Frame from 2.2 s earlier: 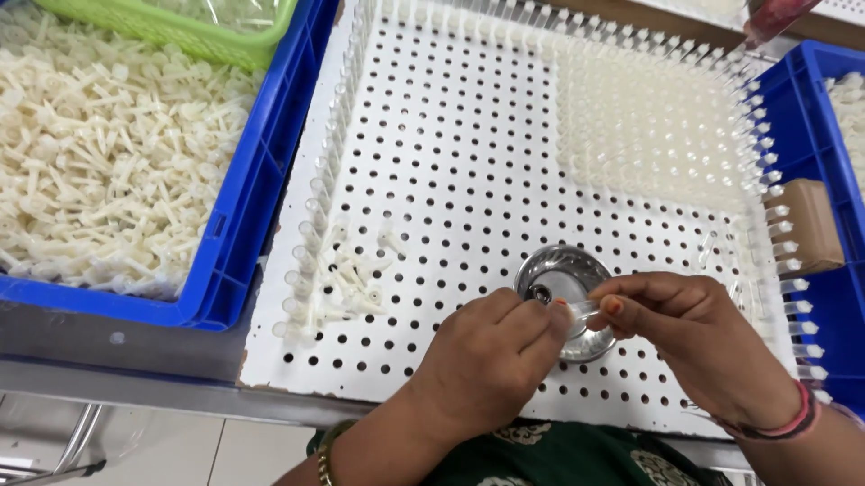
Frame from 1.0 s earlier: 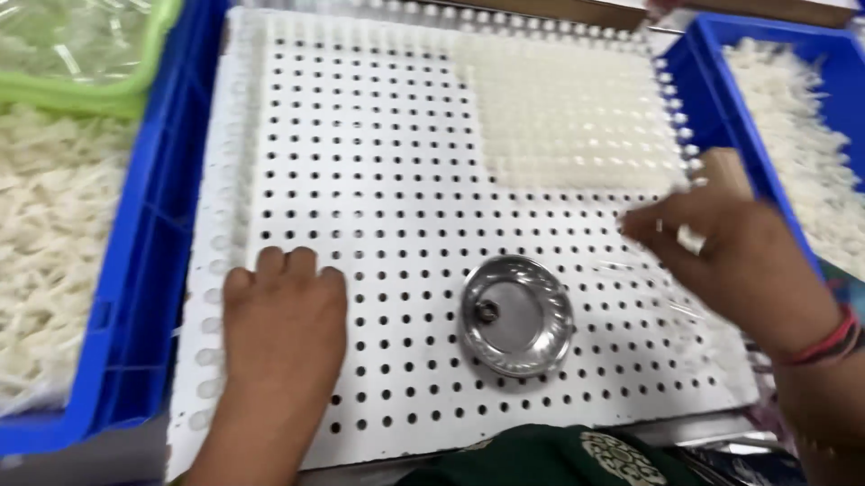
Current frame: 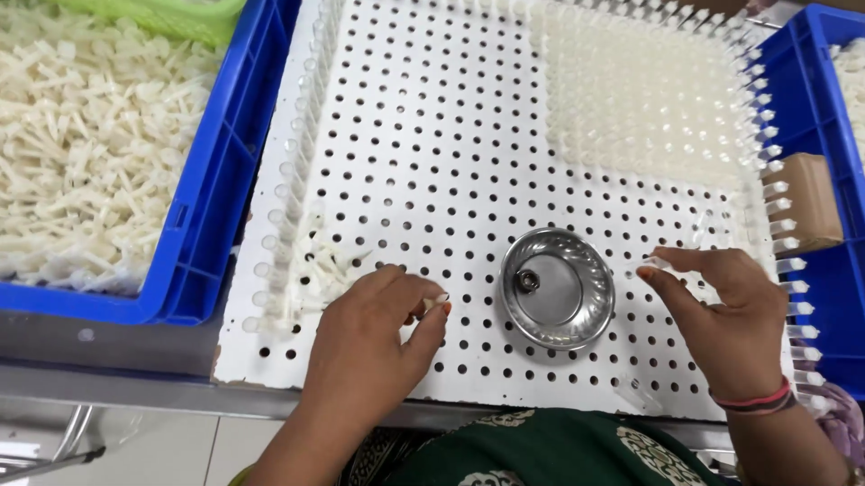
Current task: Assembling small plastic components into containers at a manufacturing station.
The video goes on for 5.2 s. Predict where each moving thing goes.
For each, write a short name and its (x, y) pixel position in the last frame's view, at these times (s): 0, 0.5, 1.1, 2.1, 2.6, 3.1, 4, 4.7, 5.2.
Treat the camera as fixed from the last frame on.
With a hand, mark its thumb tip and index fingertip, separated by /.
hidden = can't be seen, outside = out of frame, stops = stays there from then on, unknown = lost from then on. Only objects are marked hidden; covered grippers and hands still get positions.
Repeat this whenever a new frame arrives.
clear plastic tube: (658, 265) (567, 278) (536, 262) (562, 258) hidden hidden hidden hidden hidden
white plastic nozzle cap: (438, 300) (447, 307) (453, 294) (539, 266) hidden hidden hidden hidden hidden
clear plastic tube: hidden hidden hidden hidden hidden hidden (671, 324) (596, 288) (528, 276)
left hand: (440, 308)/(432, 300) (443, 319)/(440, 309) (449, 309)/(448, 294) (518, 293)/(528, 261) (288, 227)/(275, 185) (336, 269)/(336, 270) (398, 284)/(408, 260) (445, 323)/(442, 314) (443, 321)/(442, 306)
right hand: (648, 274)/(665, 261) (587, 284)/(600, 265) (552, 271)/(559, 254) (598, 231)/(580, 230) (546, 31)/(573, 20) unknown

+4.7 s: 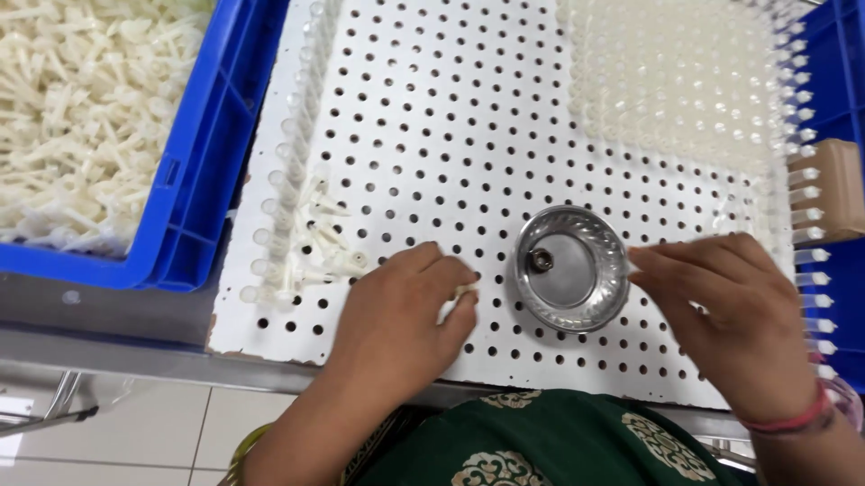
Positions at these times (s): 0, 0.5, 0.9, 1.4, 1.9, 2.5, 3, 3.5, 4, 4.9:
clear plastic tube: (624, 266) (556, 251) (560, 255) (632, 262) (584, 241) hidden hidden hidden hidden hidden
white plastic nozzle cap: (466, 289) (470, 280) (477, 275) (592, 276) (558, 247) hidden hidden hidden hidden hidden
clear plastic tube: hidden hidden hidden hidden hidden hidden hidden hidden (682, 254) (563, 238)
left hand: (466, 297)/(462, 287) (466, 294)/(464, 278) (469, 285)/(469, 272) (578, 287)/(581, 278) (541, 267)/(553, 237) (302, 193)/(306, 173) (340, 227)/(340, 230) (416, 239)/(414, 228) (455, 284)/(459, 256) (451, 283)/(461, 262)
right hand: (647, 276)/(644, 250) (593, 259)/(577, 236) (582, 265)/(574, 247) (673, 267)/(650, 245) (629, 224)/(605, 214) (582, 23)/(602, 9) (760, 181)/(757, 172) (734, 220)/(721, 193) (672, 265)/(684, 246) (564, 254)/(573, 235)

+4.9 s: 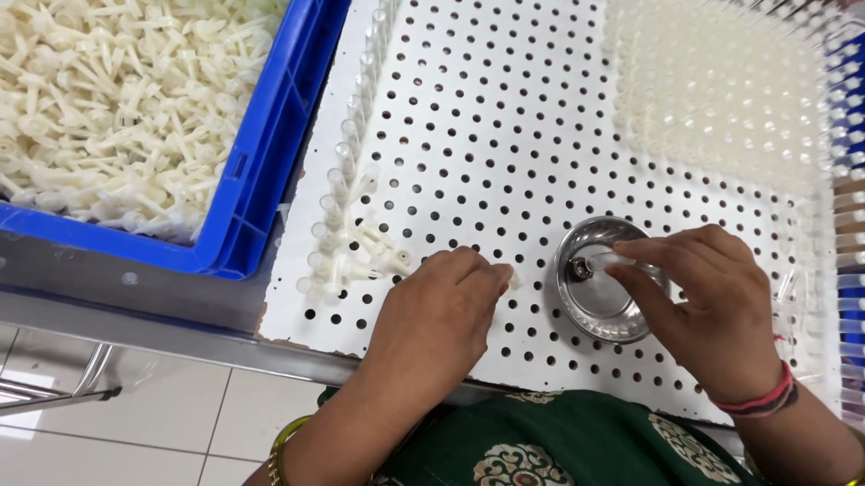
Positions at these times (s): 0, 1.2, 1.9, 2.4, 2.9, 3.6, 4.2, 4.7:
white plastic nozzle cap: (512, 278) (584, 251) hidden hidden hidden hidden hidden hidden
clear plastic tube: hidden hidden hidden (756, 284) (707, 286) (596, 263) (622, 277) (641, 307)
white plastic nozzle cap: hidden hidden hidden hidden (498, 286) (518, 302) (554, 314) (610, 310)
left hand: (492, 297)/(503, 276) (566, 285)/(579, 251) (382, 285)/(391, 284) (397, 287)/(409, 275) (488, 299)/(488, 282) (507, 315)/(505, 306) (542, 315)/(546, 303) (607, 327)/(611, 304)
right hand: (604, 274)/(615, 256) (644, 224)/(621, 216) (691, 96)/(708, 79) (773, 320)/(765, 298) (711, 301)/(716, 284) (617, 285)/(608, 262) (650, 291)/(643, 262) (679, 307)/(660, 289)

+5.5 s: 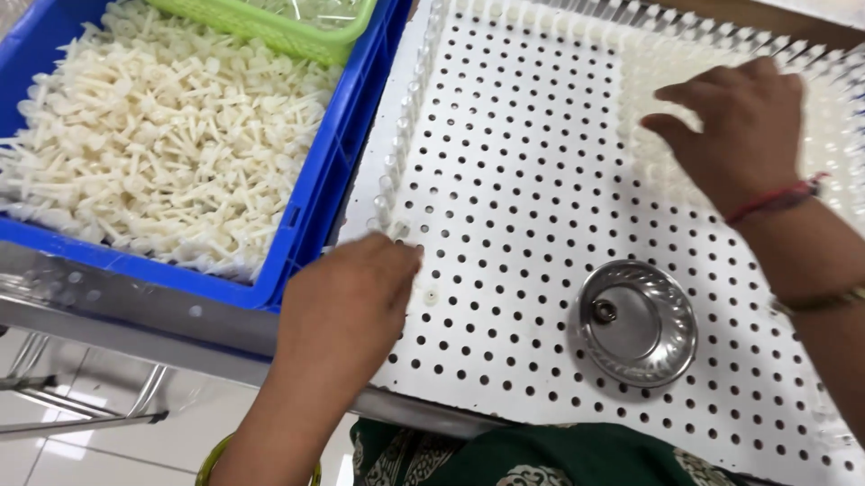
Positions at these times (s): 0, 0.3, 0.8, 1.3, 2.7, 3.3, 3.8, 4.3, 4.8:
clear plastic tube: hidden hidden (788, 365) (708, 320) (669, 290) (653, 315) hidden hidden hidden
white plastic nozzle cap: hidden hidden hidden (518, 306) (593, 325) (627, 315) hidden hidden hidden
left hand: (404, 270)/(410, 260) (412, 309)/(420, 299) (493, 326)/(485, 315) (504, 316)/(495, 315) (575, 325)/(580, 320) (595, 335)/(620, 310) (456, 250)/(468, 220) (401, 298)/(404, 301) (466, 318)/(466, 303)
right hand: (645, 123)/(666, 112) (785, 266)/(787, 258) (778, 379)/(798, 363) (725, 342)/(719, 318) (692, 305)/(684, 284) (693, 313)/(667, 300) (666, 140)/(686, 129) (640, 131)/(661, 126) outside

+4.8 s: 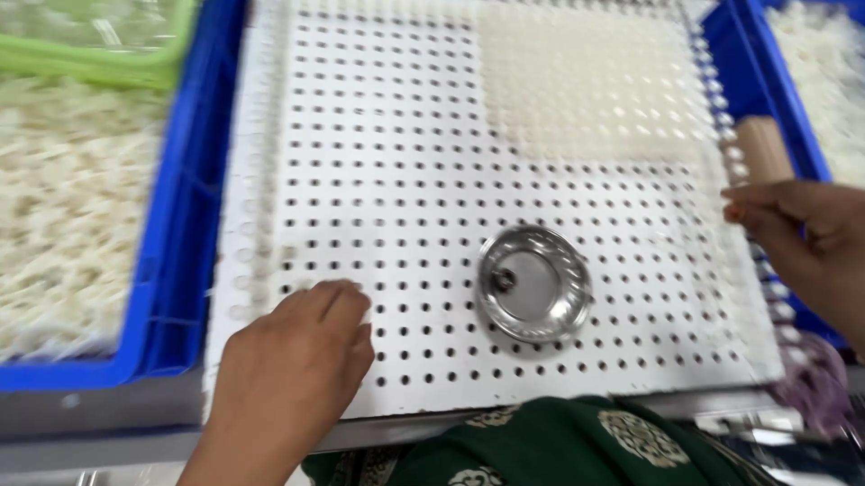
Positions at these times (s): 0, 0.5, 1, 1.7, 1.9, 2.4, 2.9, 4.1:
clear plastic tube: hidden hidden (647, 286) (529, 264) (494, 266) (500, 263) (545, 280) hidden
white plastic nozzle cap: hidden hidden hidden (419, 315) (422, 315) (424, 313) (498, 312) hidden
left hand: (355, 339)/(350, 323) (408, 349)/(403, 337) (418, 329)/(409, 328) (412, 333)/(410, 326) (414, 331)/(417, 314) (417, 322)/(417, 312) (492, 323)/(492, 309) (253, 282)/(252, 256)
right hand: (723, 213)/(719, 197) (720, 336)/(700, 311) (656, 292)/(662, 271) (542, 276)/(540, 254) (513, 274)/(510, 254) (521, 273)/(521, 254) (580, 266)/(559, 252) outside

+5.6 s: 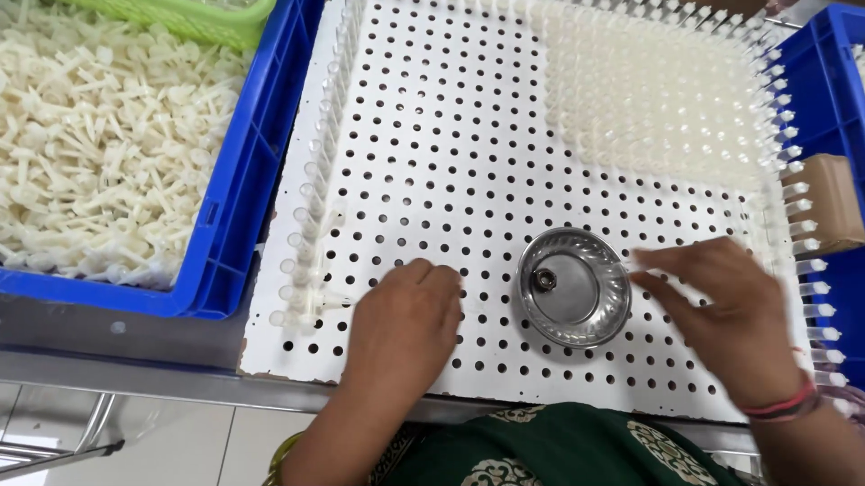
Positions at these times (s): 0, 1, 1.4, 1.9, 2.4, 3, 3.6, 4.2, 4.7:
clear plastic tube: (627, 266) (603, 268) (588, 289) (574, 281) (570, 261) (544, 268) hidden hidden hidden
white plastic nozzle cap: hidden (543, 294) (563, 293) (555, 287) (537, 268) (524, 275) hidden hidden hidden
left hand: (450, 296)/(448, 293) (530, 304)/(537, 293) (535, 319)/(553, 290) (529, 307)/(536, 289) (522, 284)/(522, 272) (498, 295)/(510, 269) (286, 265)/(287, 228) (356, 330)/(358, 326) (444, 308)/(446, 288)
right hand: (641, 280)/(645, 252) (637, 264)/(616, 250) (632, 279)/(605, 273) (618, 262)/(590, 266) (590, 273)/(576, 249) (572, 267)/(553, 256) (549, 24)/(565, 18) (749, 284)/(747, 272) (708, 282)/(705, 258)

